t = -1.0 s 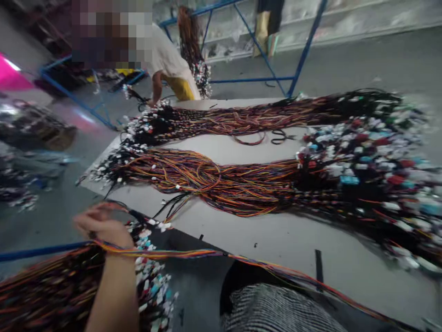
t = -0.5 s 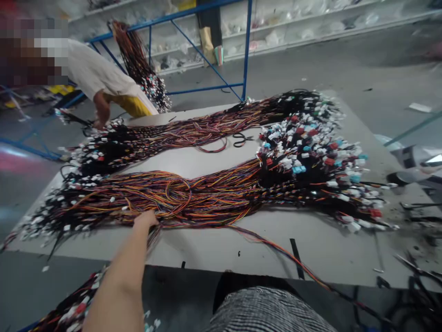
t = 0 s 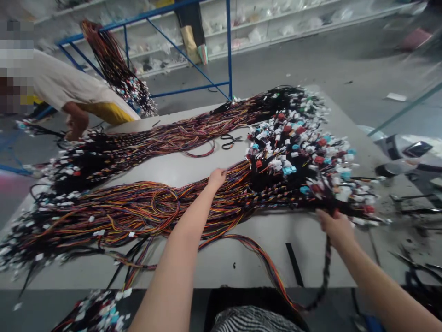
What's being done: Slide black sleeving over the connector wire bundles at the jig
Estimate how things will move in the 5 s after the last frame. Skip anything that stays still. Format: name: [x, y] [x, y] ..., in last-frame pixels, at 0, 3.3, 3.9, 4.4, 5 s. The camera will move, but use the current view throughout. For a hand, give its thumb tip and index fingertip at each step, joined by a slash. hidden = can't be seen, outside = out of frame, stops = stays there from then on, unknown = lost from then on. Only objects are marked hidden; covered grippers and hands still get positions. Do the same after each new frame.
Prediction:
multicolored wire harness with connectors: hidden outside outside [429, 203] [428, 197]
silver hex key: hidden hidden [386, 236] [384, 234] [402, 236]
left hand: [226, 172]/[227, 173] outside [412, 199]/[403, 205] [409, 207]/[407, 206] [408, 199]/[406, 200]

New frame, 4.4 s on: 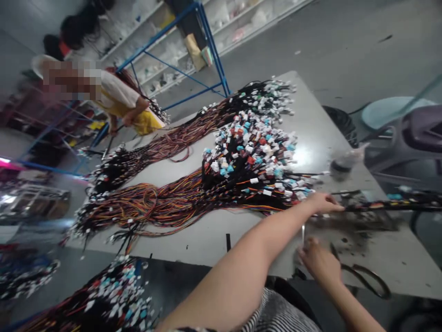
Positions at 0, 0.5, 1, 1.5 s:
multicolored wire harness with connectors: [359, 207] [357, 200] [368, 197] [375, 197]
silver hex key: [303, 235] [313, 238] [369, 240] [353, 213]
left hand: [341, 209]/[337, 209] [339, 202]/[336, 202] [347, 201]/[332, 198] [341, 201]/[334, 199]
right hand: [305, 243]/[309, 242] [321, 247]/[316, 248] [373, 255]/[361, 249] [372, 216]/[354, 225]

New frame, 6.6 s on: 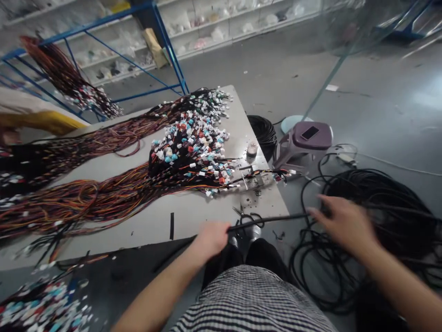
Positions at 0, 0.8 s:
black sleeving tube: [269, 219] [257, 203]
left hand: [223, 232]/[228, 231] [256, 201]/[254, 213]
right hand: [311, 211]/[315, 202] [264, 205]/[256, 204]

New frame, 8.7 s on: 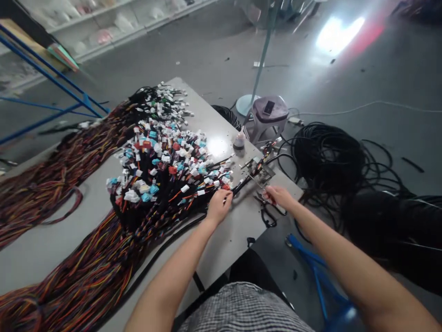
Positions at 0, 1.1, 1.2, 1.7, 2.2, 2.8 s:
multicolored wire harness with connectors: [249, 176] [278, 159] [279, 156] [263, 161] [257, 167] [252, 171]
black sleeving tube: [236, 190] [256, 170] [256, 171] [250, 174] [248, 176] [246, 180]
silver hex key: [262, 188] [243, 203] stops
left hand: [231, 195]/[232, 196] [263, 168]/[256, 177] [261, 170]/[255, 179] [253, 167]/[251, 180] [258, 172]/[250, 182] [248, 166]/[250, 181]
right hand: [266, 187]/[266, 197] [288, 131]/[289, 135] [292, 126]/[293, 133] [270, 128]/[275, 140] [278, 178]/[280, 179] [260, 216]/[267, 222]

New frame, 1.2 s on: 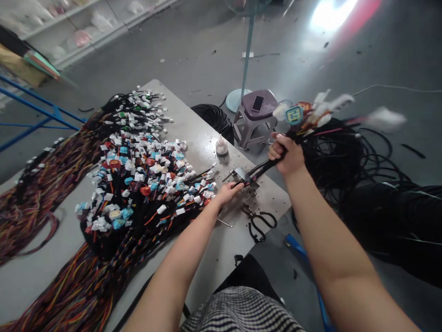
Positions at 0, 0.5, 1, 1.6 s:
multicolored wire harness with connectors: [260, 171] [244, 175] [240, 180] [235, 185]
black sleeving tube: [238, 185] [233, 188] [230, 192] [229, 195]
black scissors: [257, 220] [257, 220] [257, 220] [252, 230]
left hand: [243, 184]/[239, 193] [236, 180]/[235, 195] [241, 187]/[233, 196] [229, 181]/[234, 195]
right hand: [270, 138]/[273, 145] [247, 140]/[255, 153] [261, 193]/[265, 193] [246, 234]/[254, 239]

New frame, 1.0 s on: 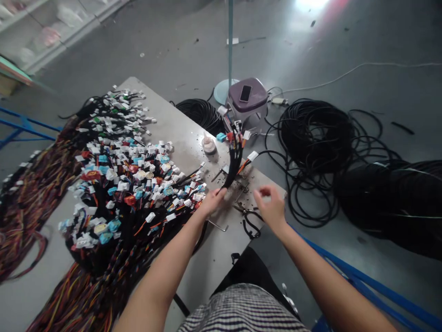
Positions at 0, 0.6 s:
black scissors: [249, 217] [247, 228]
left hand: [231, 186]/[225, 196] [218, 181]/[226, 194]
right hand: [252, 191]/[256, 190] [241, 233]/[249, 237]

